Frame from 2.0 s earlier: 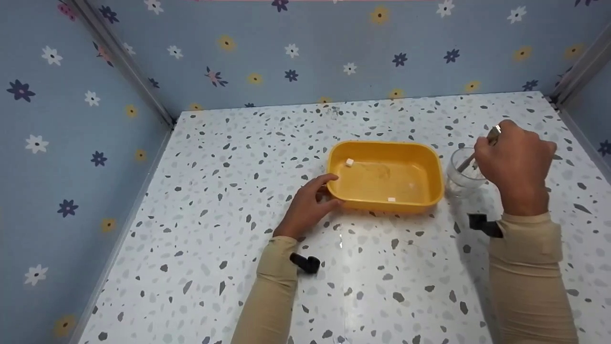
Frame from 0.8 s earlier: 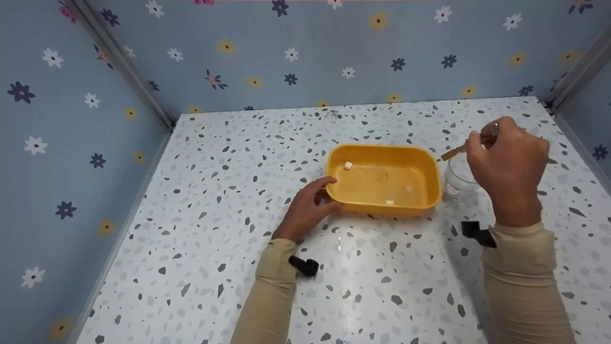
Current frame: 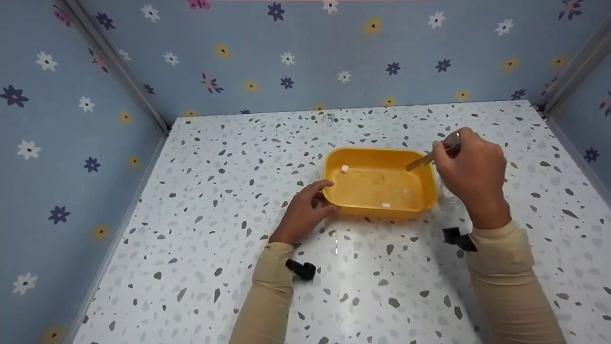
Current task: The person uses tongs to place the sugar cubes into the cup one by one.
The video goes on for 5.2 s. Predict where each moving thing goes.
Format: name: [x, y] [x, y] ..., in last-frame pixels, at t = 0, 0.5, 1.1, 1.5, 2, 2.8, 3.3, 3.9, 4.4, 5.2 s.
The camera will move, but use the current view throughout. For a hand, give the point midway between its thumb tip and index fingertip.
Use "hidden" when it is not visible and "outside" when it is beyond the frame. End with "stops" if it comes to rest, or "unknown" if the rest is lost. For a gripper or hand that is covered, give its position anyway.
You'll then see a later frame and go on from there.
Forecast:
metal tongs: [433, 154] [421, 159] [407, 161] [396, 166] [383, 172] [369, 175] [363, 177] [360, 177] [360, 176] [367, 173]
right hand: [436, 139] [422, 144] [403, 150] [391, 156] [376, 163] [359, 171] [355, 177] [356, 179] [358, 177] [365, 170]

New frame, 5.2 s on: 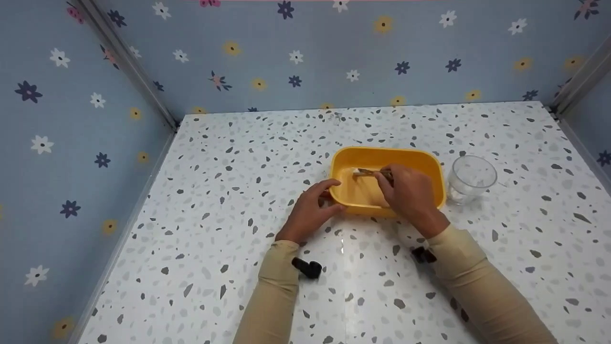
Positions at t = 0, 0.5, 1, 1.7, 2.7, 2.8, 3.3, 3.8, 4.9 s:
metal tongs: [374, 173] [381, 169] [387, 168] [403, 164] [435, 157] [439, 156] [457, 153] [485, 149] [494, 162]
white sugar cube: [356, 171] [361, 169] [367, 168] [382, 168] [408, 163] [411, 163] [426, 161] [451, 156] hidden
right hand: [372, 170] [380, 164] [386, 161] [404, 158] [438, 149] [441, 147] [460, 143] [492, 138] [500, 147]

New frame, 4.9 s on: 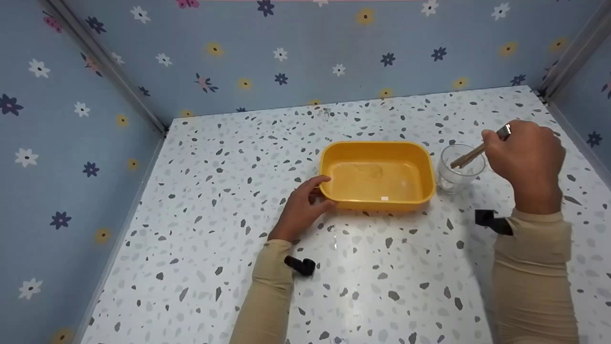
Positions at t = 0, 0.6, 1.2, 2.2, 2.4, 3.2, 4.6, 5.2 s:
metal tongs: [480, 149] [478, 148] [478, 145] [456, 146] [447, 149] [411, 166] [391, 186] [391, 186]
right hand: [485, 134] [482, 135] [487, 134] [466, 136] [455, 138] [413, 156] [387, 176] [388, 181]

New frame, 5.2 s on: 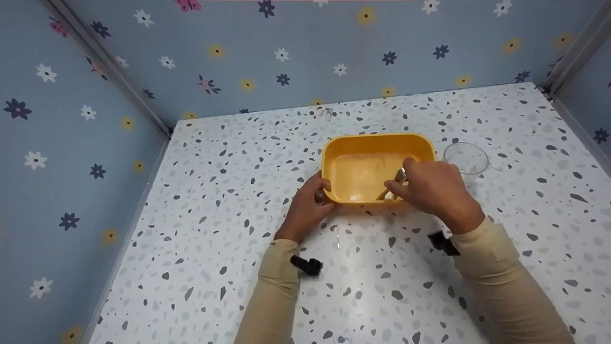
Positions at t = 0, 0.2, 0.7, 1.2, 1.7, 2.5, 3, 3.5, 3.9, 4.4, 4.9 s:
metal tongs: [393, 185] [394, 185] [394, 185] [394, 184] [395, 183] [398, 175] [393, 182] [389, 184] [389, 184] [394, 180] [403, 171]
white sugar cube: [389, 196] [389, 196] [389, 196] [388, 195] [388, 194] [384, 194] [384, 194] [384, 197] [385, 196] [388, 192] [395, 183]
right hand: [390, 180] [388, 180] [390, 182] [391, 185] [393, 183] [396, 175] [391, 176] [385, 180] [385, 179] [391, 174] [400, 169]

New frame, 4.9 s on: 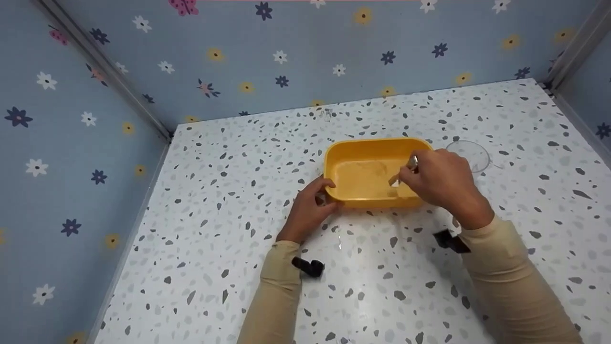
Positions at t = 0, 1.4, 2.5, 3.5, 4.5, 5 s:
metal tongs: [403, 171] [437, 154] [477, 140] [487, 140] [481, 149] [477, 148]
white sugar cube: [395, 183] [421, 165] [452, 153] [462, 154] hidden hidden
right hand: [400, 168] [437, 148] [477, 134] [489, 134] [482, 144] [478, 143]

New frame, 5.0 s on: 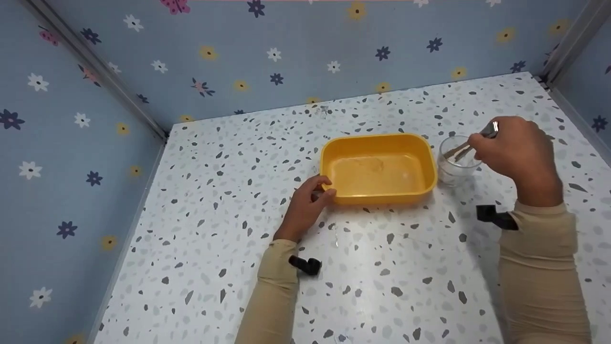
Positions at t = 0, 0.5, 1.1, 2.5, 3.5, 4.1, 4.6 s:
metal tongs: [472, 143] [471, 134] [424, 146] [384, 168] [370, 179] [365, 186] [363, 191]
right hand: [473, 138] [473, 130] [428, 140] [385, 165] [369, 176] [364, 181] [361, 186]

